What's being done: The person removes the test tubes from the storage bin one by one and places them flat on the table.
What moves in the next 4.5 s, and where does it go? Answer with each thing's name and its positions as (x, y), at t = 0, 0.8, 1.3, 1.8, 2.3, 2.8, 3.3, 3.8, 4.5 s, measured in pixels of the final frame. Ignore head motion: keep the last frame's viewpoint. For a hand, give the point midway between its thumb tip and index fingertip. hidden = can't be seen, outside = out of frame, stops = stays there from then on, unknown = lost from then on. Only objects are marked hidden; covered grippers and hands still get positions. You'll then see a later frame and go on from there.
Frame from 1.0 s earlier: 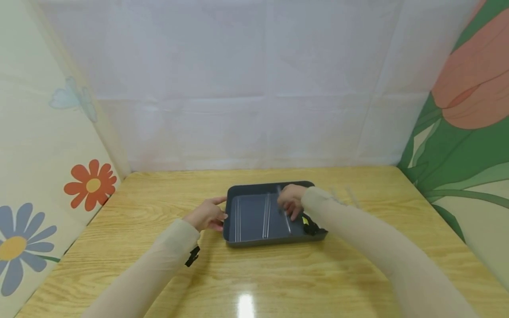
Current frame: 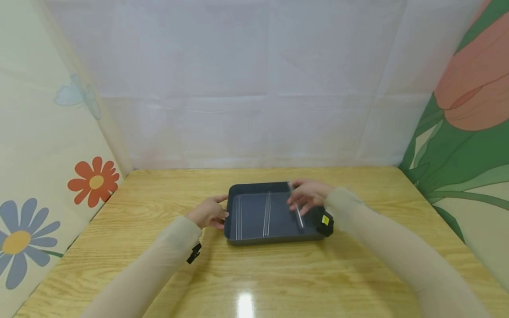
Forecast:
clear glass test tube: (296, 205) (309, 203) (319, 202) (331, 199) (340, 197) (350, 197) (360, 199) (367, 200) (376, 202)
right hand: (281, 192) (294, 188) (304, 187) (315, 185) (325, 182) (335, 183) (345, 186) (353, 187) (360, 189)

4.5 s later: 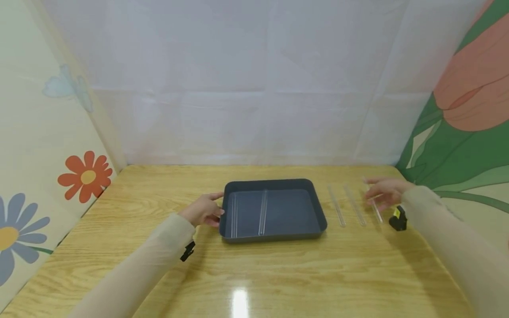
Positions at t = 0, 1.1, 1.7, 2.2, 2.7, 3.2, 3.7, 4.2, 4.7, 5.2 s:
right hand: (357, 188) (361, 191) (357, 192) (354, 194) (354, 194) (357, 194) (360, 189) (357, 188) (352, 188) (345, 184)

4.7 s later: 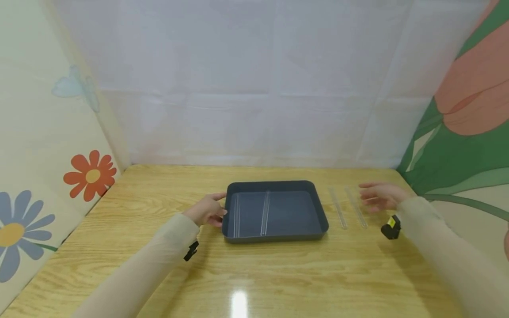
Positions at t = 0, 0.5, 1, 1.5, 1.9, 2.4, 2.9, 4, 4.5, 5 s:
right hand: (353, 190) (346, 186) (337, 183) (327, 184) (323, 183) (314, 184) (305, 184) (284, 187) (279, 191) (270, 195)

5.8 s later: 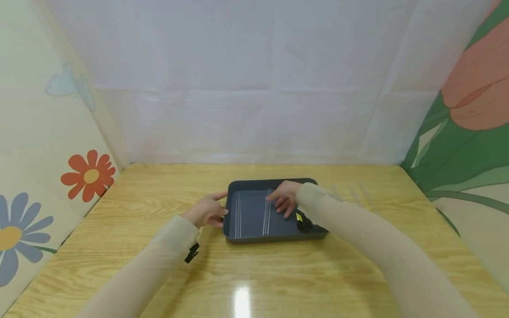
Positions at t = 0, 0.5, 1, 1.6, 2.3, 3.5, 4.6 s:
clear glass test tube: (267, 213) (267, 213) (276, 210) (278, 204) (286, 200) (306, 199) (326, 196)
right hand: (261, 198) (260, 202) (262, 202) (265, 199) (270, 188) (289, 186) (310, 183)

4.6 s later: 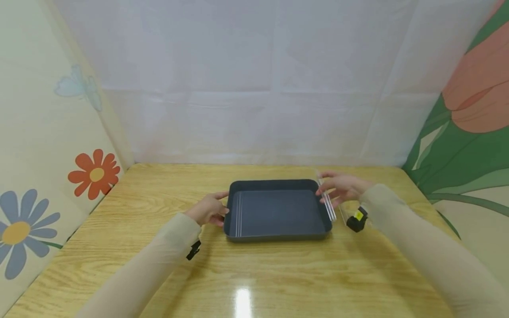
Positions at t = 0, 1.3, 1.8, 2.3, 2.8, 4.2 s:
clear glass test tube: (325, 196) (352, 200) (359, 201) (367, 202) (374, 203) (390, 204)
right hand: (310, 183) (335, 188) (342, 188) (351, 189) (358, 189) (373, 191)

